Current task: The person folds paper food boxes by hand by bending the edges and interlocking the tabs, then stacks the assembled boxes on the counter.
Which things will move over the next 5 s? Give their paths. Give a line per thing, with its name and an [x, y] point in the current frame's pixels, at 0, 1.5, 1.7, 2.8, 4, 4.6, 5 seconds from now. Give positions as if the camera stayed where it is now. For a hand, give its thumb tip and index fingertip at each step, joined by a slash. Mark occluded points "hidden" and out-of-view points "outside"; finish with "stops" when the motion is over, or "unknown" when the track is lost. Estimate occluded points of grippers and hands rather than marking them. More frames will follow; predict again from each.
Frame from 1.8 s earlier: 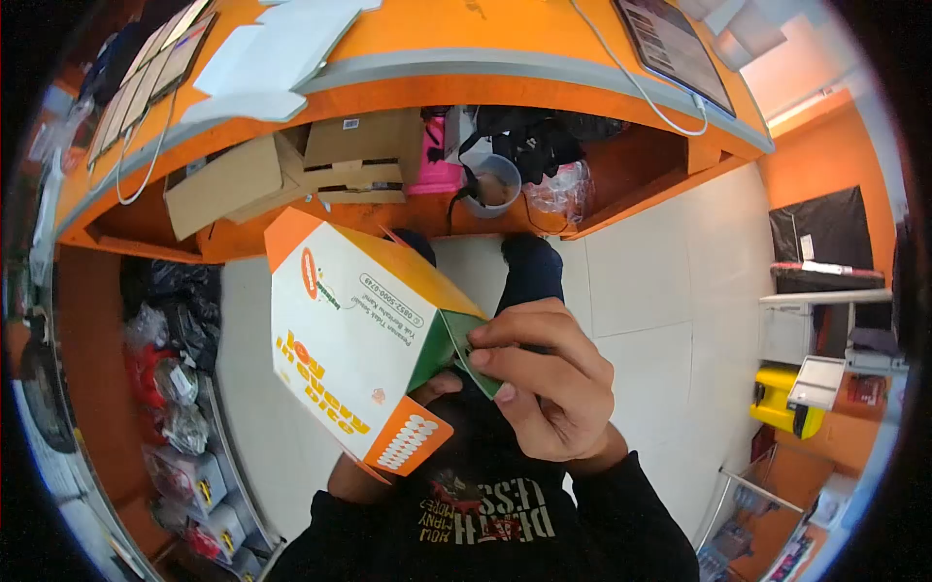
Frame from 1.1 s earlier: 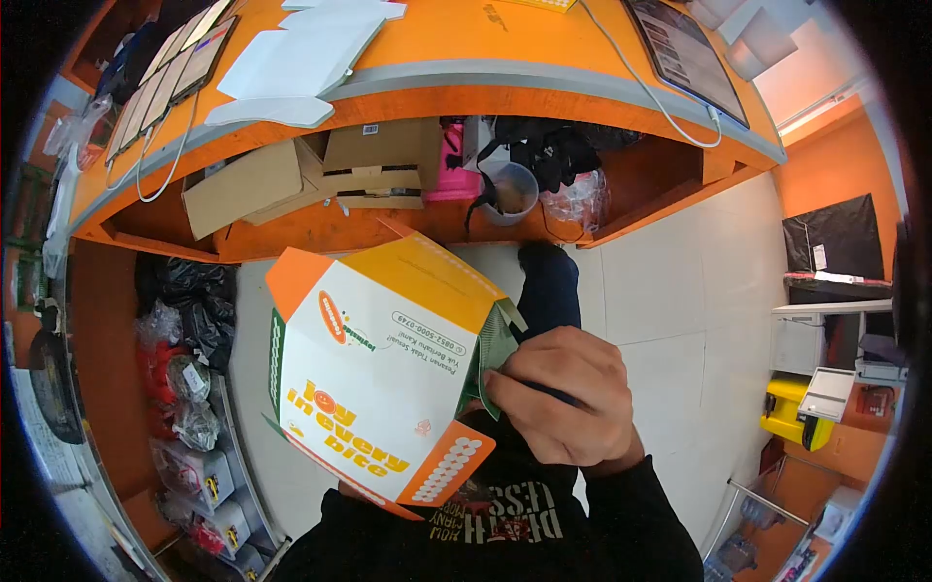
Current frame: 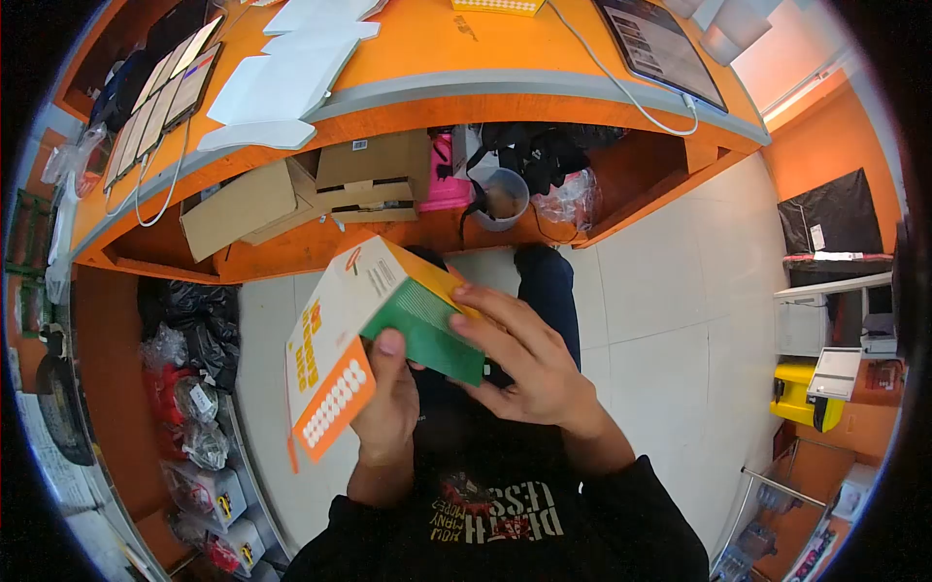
printed paper food box: [371, 335] [405, 356] [399, 337] [398, 291] [396, 326] [445, 316] [487, 285]
left hand: [377, 338]/[368, 292] [489, 382]/[467, 332] [481, 394]/[468, 339] [448, 342]/[444, 322] [443, 355]/[447, 332] [509, 361]/[506, 320] [451, 331]/[426, 288]
right hand: [465, 363]/[454, 331] [490, 367]/[511, 365] [483, 376]/[505, 360] [477, 334]/[476, 326] [467, 372]/[464, 351] [512, 317]/[516, 315] [530, 310]/[531, 304]

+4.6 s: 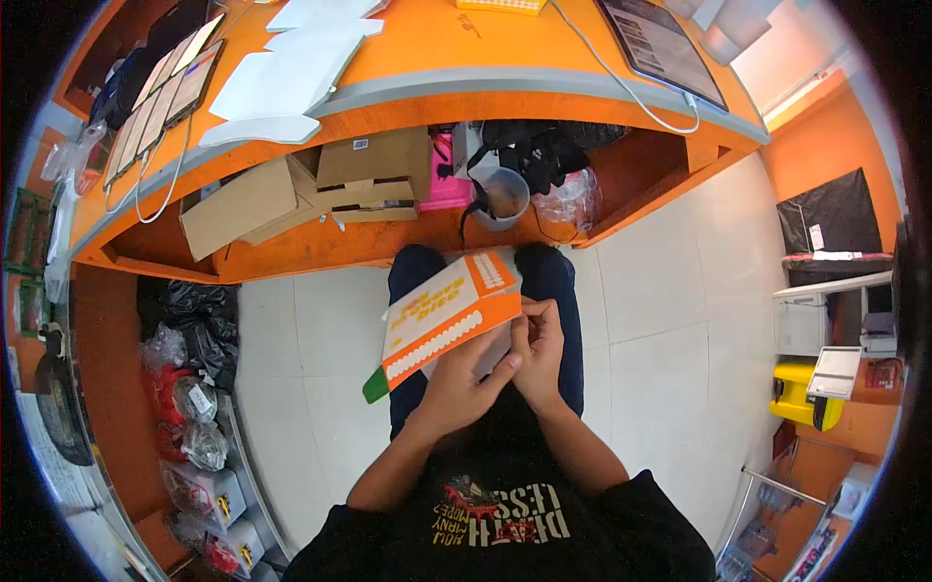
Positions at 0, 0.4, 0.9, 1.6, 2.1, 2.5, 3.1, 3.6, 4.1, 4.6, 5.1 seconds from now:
printed paper food box: [449, 313] [490, 282] [528, 293] [545, 274] [538, 295] [540, 335] [541, 327] [537, 341] [533, 330] [532, 305] [507, 301]
left hand: [513, 358]/[510, 317] [454, 328]/[429, 285] [460, 333]/[472, 298] [433, 328]/[457, 292] [454, 331]/[450, 303] [451, 329]/[458, 310] [452, 335]/[458, 319] [455, 352]/[461, 328] [463, 353]/[466, 320] [499, 357]/[485, 300] [449, 319]/[443, 287]
right hand: [515, 314]/[519, 312] [533, 307]/[534, 301] [497, 325]/[499, 300] [517, 292]/[518, 284] [492, 322]/[499, 297] [491, 324]/[502, 282] [500, 322]/[506, 282] [514, 319]/[518, 284] [515, 318]/[517, 287] [509, 313]/[510, 285] [461, 365]/[461, 319]

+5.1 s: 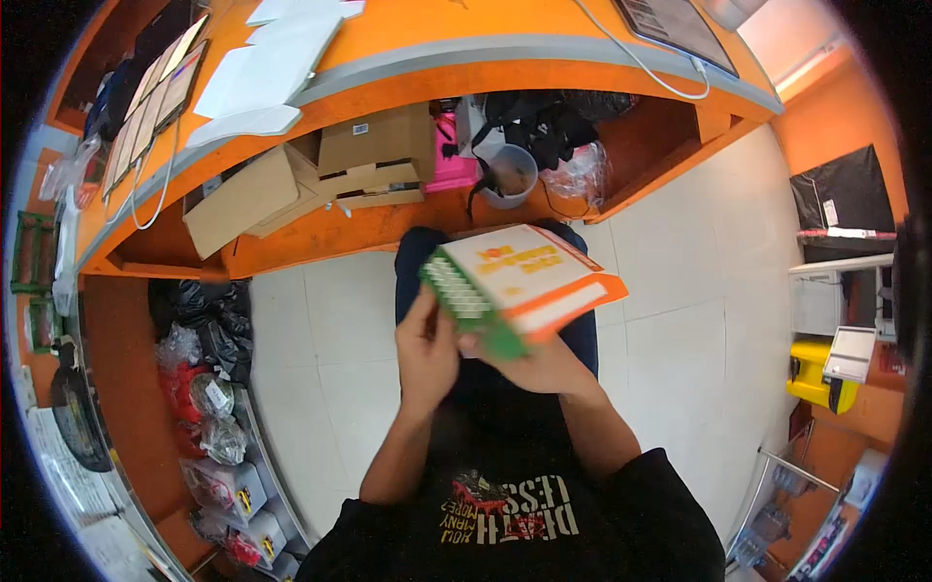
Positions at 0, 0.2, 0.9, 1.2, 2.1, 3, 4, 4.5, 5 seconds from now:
printed paper food box: [513, 284] [503, 285] [504, 294] [507, 276] [543, 272] [570, 320] [562, 304] [540, 285] [513, 320]
left hand: [452, 305]/[444, 271] [437, 299]/[448, 285] [451, 310]/[455, 291] [445, 300]/[451, 284] [477, 309]/[473, 288] [494, 333]/[498, 320] [507, 344]/[511, 330] [497, 338]/[503, 321] [480, 338]/[465, 297]
right hand: [465, 354]/[463, 304] [459, 365]/[460, 319] [489, 339]/[487, 313] [490, 333]/[489, 313] [494, 341]/[490, 291] [530, 348]/[538, 309] [515, 352]/[523, 322] [523, 339]/[523, 307] [549, 328]/[560, 305]

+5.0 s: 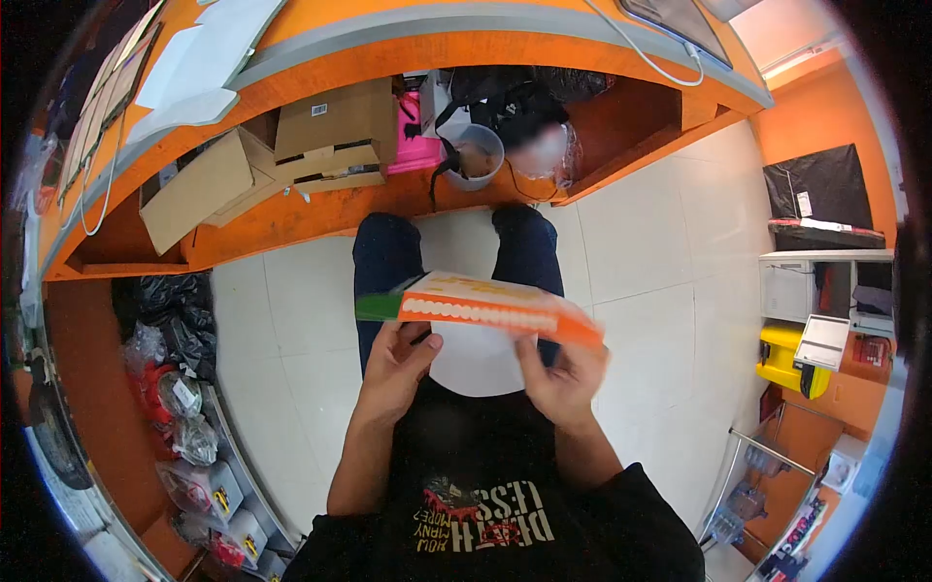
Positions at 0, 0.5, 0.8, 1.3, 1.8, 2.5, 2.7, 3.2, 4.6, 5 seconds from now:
printed paper food box: [478, 320] [469, 310] [488, 317] [473, 352] [462, 390] [465, 372] [469, 352] [499, 336] [521, 366] [517, 355]
left hand: [443, 339]/[425, 293] [415, 309]/[404, 268] [437, 306]/[440, 277] [414, 324]/[422, 292] [423, 345]/[434, 315] [420, 343]/[424, 315] [394, 332]/[397, 312] [423, 363]/[422, 335] [443, 390]/[446, 372] [456, 382]/[459, 358]
right hand: [518, 331]/[531, 307] [550, 292]/[568, 263] [525, 312]/[543, 265] [465, 327]/[472, 283] [497, 328]/[494, 300] [491, 309]/[498, 285] [498, 308]/[541, 272] [497, 345]/[500, 306] [481, 382]/[486, 366] [476, 378]/[479, 360]

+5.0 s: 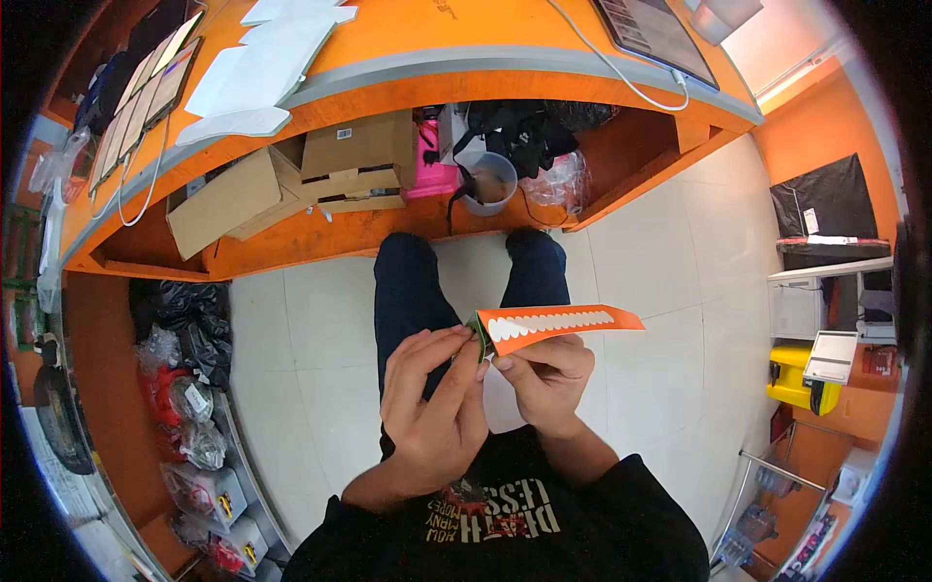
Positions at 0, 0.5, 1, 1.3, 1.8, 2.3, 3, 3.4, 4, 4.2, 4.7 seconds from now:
printed paper food box: [524, 342] [528, 345] [514, 292] [498, 354] [493, 388] [481, 399] [490, 367] [432, 286] [422, 328] [420, 342] [414, 346]
left hand: [472, 364]/[475, 341] [483, 366]/[481, 350] [483, 337]/[467, 299] [458, 325]/[452, 307] [428, 323]/[424, 335] [434, 331]/[433, 336] [505, 342]/[488, 322] [453, 331]/[441, 320] [439, 333]/[435, 318] [446, 349]/[444, 333] [446, 360]/[448, 348]
right hand: [489, 363]/[492, 346] [495, 360]/[503, 330] [491, 340]/[476, 327] [506, 330]/[512, 319] [541, 318]/[558, 284] [516, 343]/[519, 326] [516, 328]/[527, 315] [508, 343]/[511, 318] [489, 344]/[486, 327] [478, 357]/[476, 337] [468, 371]/[467, 354]

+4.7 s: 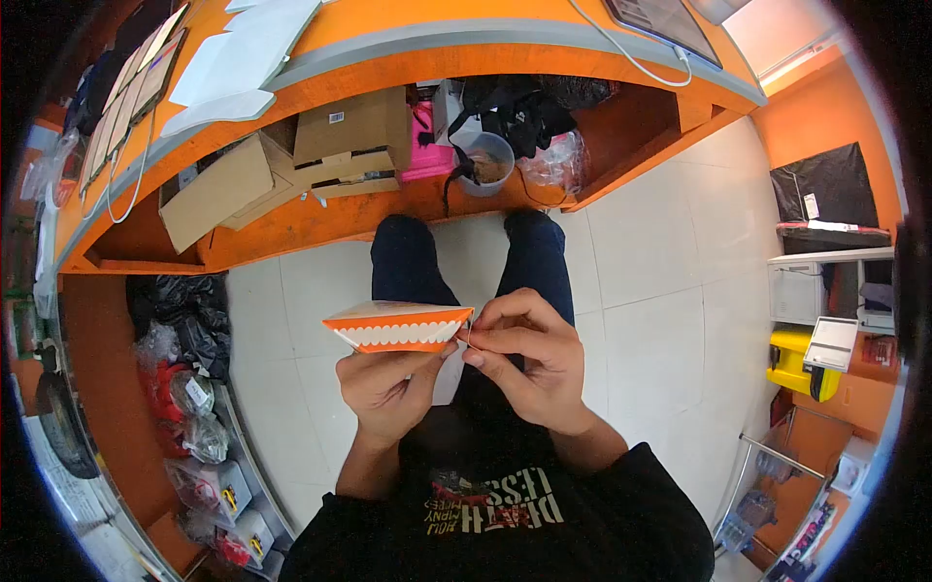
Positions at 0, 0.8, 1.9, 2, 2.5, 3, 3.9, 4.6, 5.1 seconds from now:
printed paper food box: [408, 332] [424, 329] [427, 315] [431, 317] [432, 311] [471, 343] outside hidden hidden
left hand: [442, 345]/[445, 333] [449, 344]/[452, 331] [459, 357]/[461, 336] [462, 359]/[464, 331] [459, 352]/[459, 320] [463, 368]/[449, 338] unknown
right hand: [465, 357]/[464, 339] [485, 349]/[486, 333] [472, 366]/[476, 348] [474, 361]/[479, 343] [480, 342]/[496, 304] [507, 315]/[517, 295] unknown

